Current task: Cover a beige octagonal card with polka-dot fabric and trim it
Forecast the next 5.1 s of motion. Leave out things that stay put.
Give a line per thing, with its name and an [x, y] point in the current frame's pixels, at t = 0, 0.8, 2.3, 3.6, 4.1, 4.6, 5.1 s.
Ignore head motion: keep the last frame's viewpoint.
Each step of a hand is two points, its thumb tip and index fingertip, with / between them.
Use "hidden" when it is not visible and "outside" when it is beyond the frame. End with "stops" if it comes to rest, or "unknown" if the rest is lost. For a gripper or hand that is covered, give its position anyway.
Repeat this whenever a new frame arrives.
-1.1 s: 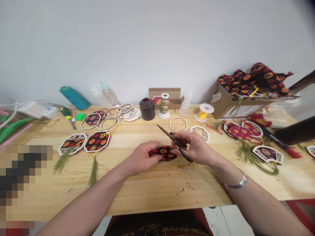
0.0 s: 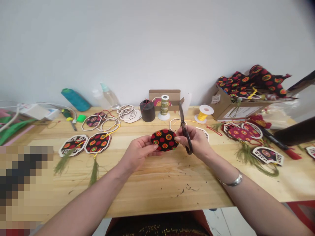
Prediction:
black-handled scissors: [185, 130] [187, 129] [185, 141] [185, 142] [187, 140] [191, 133] [188, 140]
right hand: [174, 140]/[179, 134] [175, 138]/[179, 133] [180, 153]/[181, 147] [180, 151]/[181, 151] [179, 148]/[181, 147] [182, 137]/[184, 139] [181, 155]/[187, 146]

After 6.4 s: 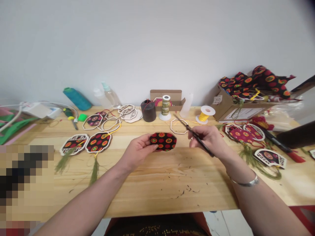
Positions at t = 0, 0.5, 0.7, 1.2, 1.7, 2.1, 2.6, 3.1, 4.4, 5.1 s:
black-handled scissors: [194, 134] [185, 124] [183, 126] [182, 130] [182, 129] [184, 127] [183, 127] [182, 129] [189, 128] [182, 137]
left hand: [161, 145]/[162, 135] [160, 146]/[160, 133] [159, 143]/[160, 132] [158, 146]/[162, 135] [157, 139]/[157, 135] [162, 144]/[163, 137] [161, 144]/[162, 139] [160, 148]/[162, 141] [162, 145]/[162, 136] [161, 147]/[162, 138]
right hand: [184, 143]/[192, 143] [172, 134]/[178, 129] [170, 135]/[177, 131] [170, 139]/[177, 134] [170, 140]/[176, 134] [172, 137]/[179, 132] [171, 135]/[177, 131] [172, 138]/[178, 133] [177, 133]/[183, 129] [173, 150]/[181, 136]

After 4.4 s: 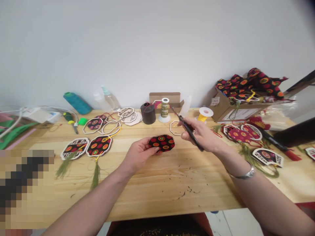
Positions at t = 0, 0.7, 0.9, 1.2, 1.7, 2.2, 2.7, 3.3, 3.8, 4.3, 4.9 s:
black-handled scissors: [188, 130] [182, 139] [182, 139] [182, 138] [182, 139] [182, 138] [183, 138] [188, 131] [184, 138] stops
left hand: [162, 147]/[163, 138] [162, 149]/[162, 140] [162, 149]/[162, 140] [162, 150]/[162, 141] [162, 149]/[162, 140] [162, 150]/[162, 142] [161, 150]/[162, 143] [161, 150]/[162, 142] [162, 150]/[162, 142] [163, 151]/[163, 144] [162, 151]/[163, 144]
right hand: [177, 136]/[182, 131] [173, 152]/[181, 138] [174, 149]/[181, 137] [175, 147]/[182, 136] [176, 145]/[183, 137] [176, 145]/[184, 138] [178, 144]/[187, 139] [181, 134]/[191, 135] [178, 145]/[185, 138] [178, 149]/[185, 139] [179, 148]/[185, 138]

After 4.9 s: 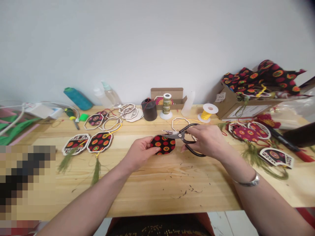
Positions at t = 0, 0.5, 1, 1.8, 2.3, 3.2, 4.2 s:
black-handled scissors: [186, 137] [186, 137] [187, 137] [191, 130] [186, 138] [186, 139] [191, 129]
right hand: [180, 146]/[188, 136] [181, 145]/[187, 136] [183, 142]/[190, 137] [183, 135]/[193, 134] [181, 146]/[189, 138] [181, 146]/[190, 139] [184, 130]/[196, 132]

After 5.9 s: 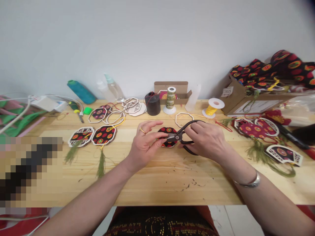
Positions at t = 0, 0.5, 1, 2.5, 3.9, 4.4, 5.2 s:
black-handled scissors: [183, 138] [183, 138] [181, 140] [190, 128] [229, 133] stops
left hand: [163, 138]/[168, 135] [164, 139]/[167, 138] [165, 139]/[167, 137] [168, 152]/[167, 156] [152, 125]/[153, 124] [145, 120]/[147, 117] [155, 127]/[149, 120]
right hand: [180, 140]/[188, 134] [180, 140]/[188, 134] [179, 142]/[186, 137] [188, 129]/[196, 125] [234, 122]/[240, 130] [169, 148]/[167, 122] [167, 144]/[167, 121]

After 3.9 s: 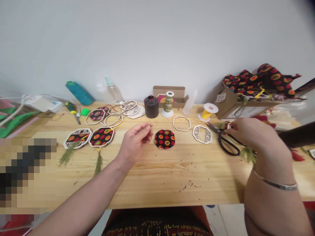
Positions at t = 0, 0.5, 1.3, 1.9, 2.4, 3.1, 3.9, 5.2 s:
left hand: [152, 127]/[152, 126] [145, 122]/[147, 120] [154, 129]/[148, 123] [158, 137]/[159, 133] [139, 119]/[147, 120] [153, 125]/[155, 125] [155, 140]/[163, 134] [155, 144]/[158, 131]
right hand: [227, 126]/[233, 133] [167, 150]/[166, 124] [165, 146]/[165, 123] [164, 150]/[166, 125] [166, 151]/[167, 124] [167, 150]/[166, 125] [163, 160]/[164, 132] [170, 173]/[160, 151]

